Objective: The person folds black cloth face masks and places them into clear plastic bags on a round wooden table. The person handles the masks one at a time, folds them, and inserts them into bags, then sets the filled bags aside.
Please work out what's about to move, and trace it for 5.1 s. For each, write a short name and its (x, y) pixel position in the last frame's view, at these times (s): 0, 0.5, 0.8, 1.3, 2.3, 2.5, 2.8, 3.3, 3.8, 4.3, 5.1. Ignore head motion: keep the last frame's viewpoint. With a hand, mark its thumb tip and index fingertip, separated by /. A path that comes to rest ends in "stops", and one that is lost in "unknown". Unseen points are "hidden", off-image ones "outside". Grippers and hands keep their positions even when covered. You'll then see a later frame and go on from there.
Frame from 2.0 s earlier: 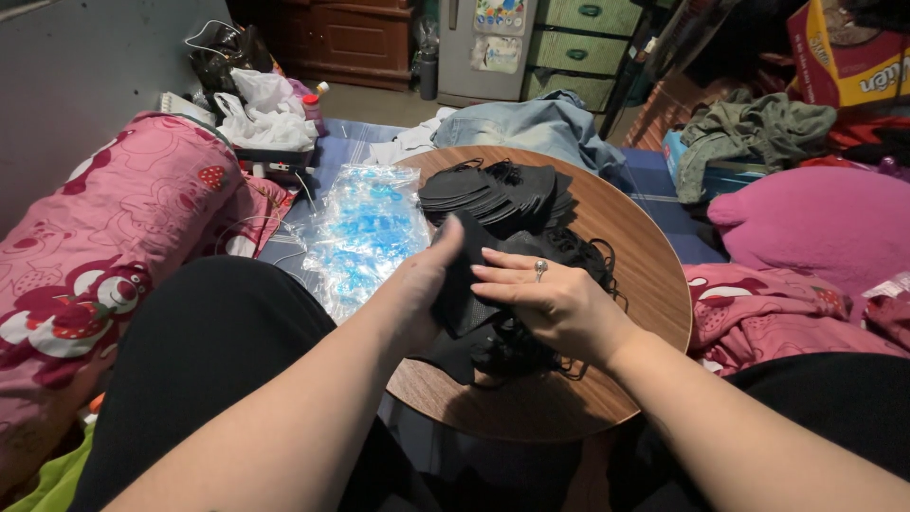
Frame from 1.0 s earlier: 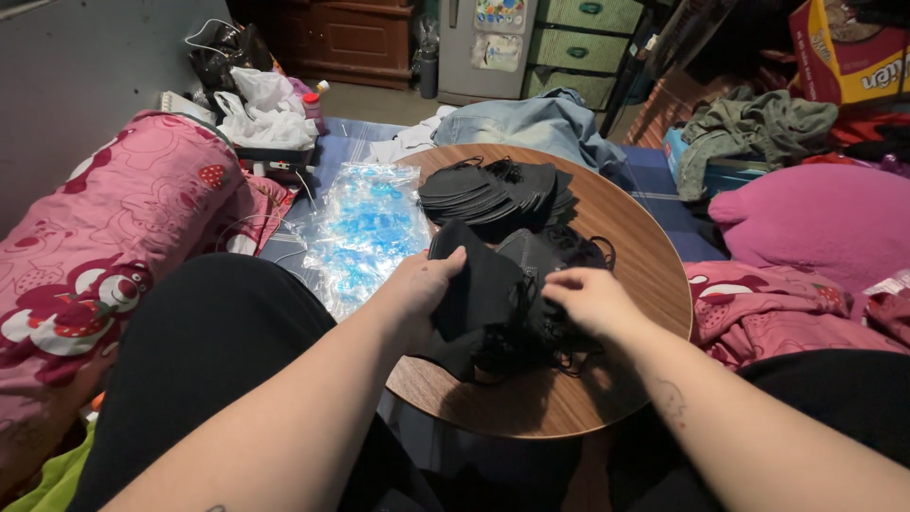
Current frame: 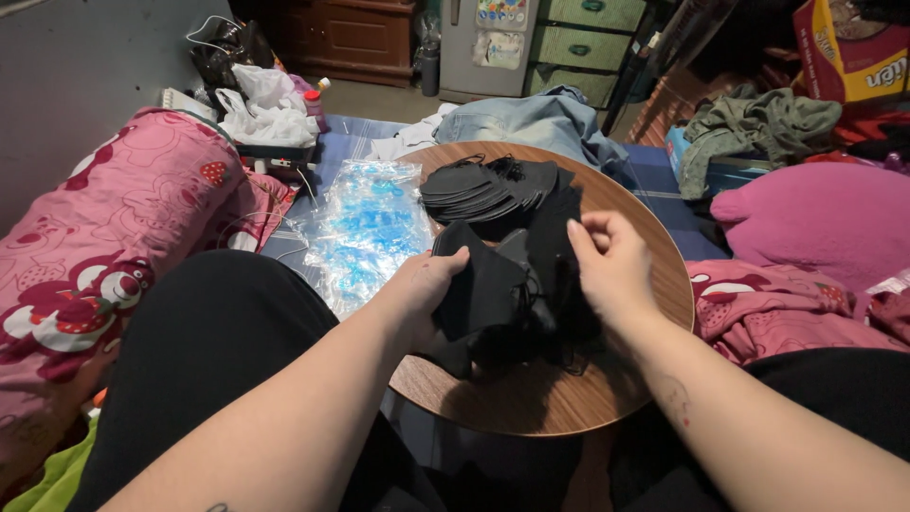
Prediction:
stack of black face masks: (476, 287) (460, 286) (457, 272) (457, 270) (485, 288) (490, 298) (485, 294) (474, 294) stops
black face mask: (555, 245) (468, 247) (463, 253) (463, 255) (486, 281) hidden hidden hidden hidden hidden hidden
left hand: (477, 243)/(466, 263) (460, 230)/(475, 249) (412, 220)/(472, 238) (415, 216)/(476, 236) (506, 232)/(490, 253) (512, 243)/(493, 273) (506, 240)/(494, 267) (479, 247)/(467, 272) (469, 248)/(452, 274) stops
right hand: (573, 227)/(579, 223) (497, 272)/(487, 269) (497, 282)/(490, 288) (491, 284)/(487, 290) (516, 251)/(504, 227) (507, 267)/(500, 236) (491, 359)/(500, 221) (505, 296)/(526, 241) (546, 298)/(560, 280) (543, 322)/(547, 287) (548, 303)/(551, 295)

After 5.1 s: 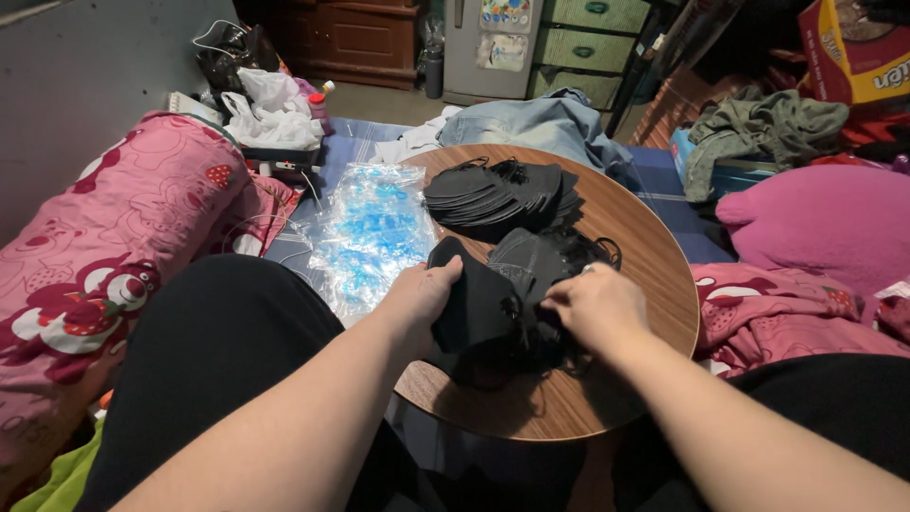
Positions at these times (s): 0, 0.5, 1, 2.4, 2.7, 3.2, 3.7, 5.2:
stack of black face masks: (473, 299) (468, 295) (463, 298) (491, 297) (457, 276) (462, 286) (464, 286) (485, 306)
black face mask: (536, 270) (554, 245) (508, 284) (495, 290) hidden hidden hidden hidden
black face mask: hidden hidden hidden hidden (533, 269) (533, 269) (535, 268) (505, 286)
left hand: (468, 254)/(451, 277) (458, 249)/(443, 273) (482, 227)/(473, 270) (514, 248)/(496, 271) (455, 236)/(435, 257) (459, 241)/(439, 266) (464, 241)/(444, 265) (498, 211)/(498, 273)
right hand: (551, 306)/(554, 298) (587, 209)/(585, 215) (520, 242)/(523, 247) (513, 277)/(523, 274) (555, 284)/(563, 275) (546, 325)/(557, 287) (549, 305)/(548, 281) (497, 262)/(508, 255)

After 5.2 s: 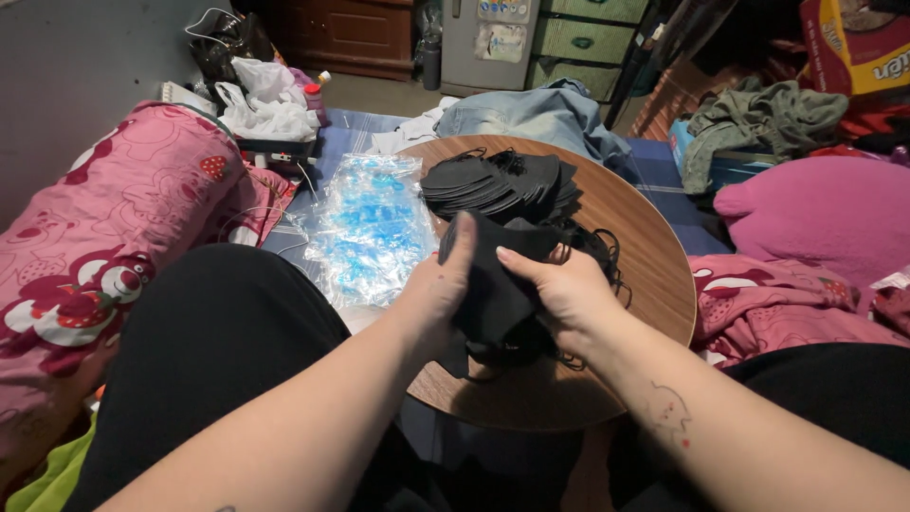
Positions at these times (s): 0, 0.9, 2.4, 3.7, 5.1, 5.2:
black face mask: hidden hidden hidden (558, 271) (507, 268) (507, 267)
left hand: (493, 199)/(494, 262) (492, 235)/(479, 264) (499, 245)/(482, 274) (450, 244)/(431, 265) (507, 226)/(486, 265) (503, 231)/(484, 267)
right hand: (493, 252)/(504, 245) (502, 258)/(523, 226) (499, 333)/(507, 233) (575, 236)/(576, 233) (484, 260)/(505, 252) (484, 262)/(504, 255)

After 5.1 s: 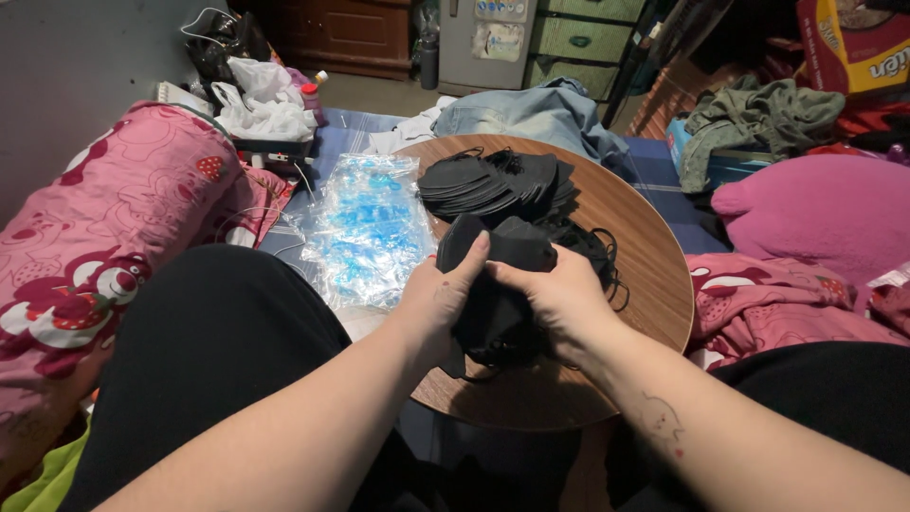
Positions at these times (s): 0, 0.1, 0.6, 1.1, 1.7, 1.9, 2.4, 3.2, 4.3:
stack of black face masks: (481, 292) (480, 290) (491, 293) (504, 302) (482, 294) (477, 292) (475, 293) (471, 284) (481, 287)
black face mask: (503, 267) (503, 266) (505, 276) (507, 295) hidden hidden hidden hidden hidden
black face mask: hidden hidden hidden hidden (524, 254) (524, 254) (524, 258) (538, 237) (497, 267)
left hand: (503, 224)/(483, 264) (498, 230)/(480, 266) (493, 237)/(481, 270) (503, 234)/(495, 289) (479, 257)/(461, 279) (468, 256)/(444, 275) (461, 258)/(435, 273) (467, 246)/(445, 271) (498, 228)/(471, 263)
right hand: (481, 259)/(501, 251) (480, 261)/(500, 254) (502, 250)/(520, 223) (504, 260)/(502, 252) (537, 290)/(536, 274) (538, 304)/(533, 287) (541, 311)/(542, 275) (571, 211)/(563, 216) (494, 273)/(510, 242)

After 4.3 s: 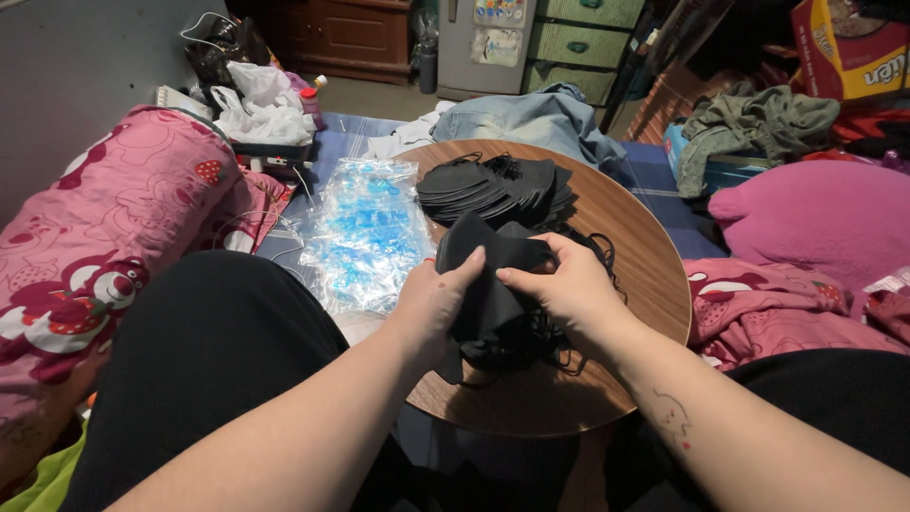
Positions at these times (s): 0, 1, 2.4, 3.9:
stack of black face masks: (481, 293) (508, 308) (512, 305) (530, 263)
black face mask: (496, 273) (509, 298) hidden hidden
clear plastic bag with blue print: (368, 232) (368, 232) (368, 232) (480, 245)
left hand: (498, 235)/(471, 268) (533, 269)/(509, 291) (355, 294)/(334, 287) (428, 226)/(469, 197)
right hand: (493, 279)/(510, 248) (515, 285)/(508, 289) (509, 288)/(512, 294) (553, 230)/(527, 240)

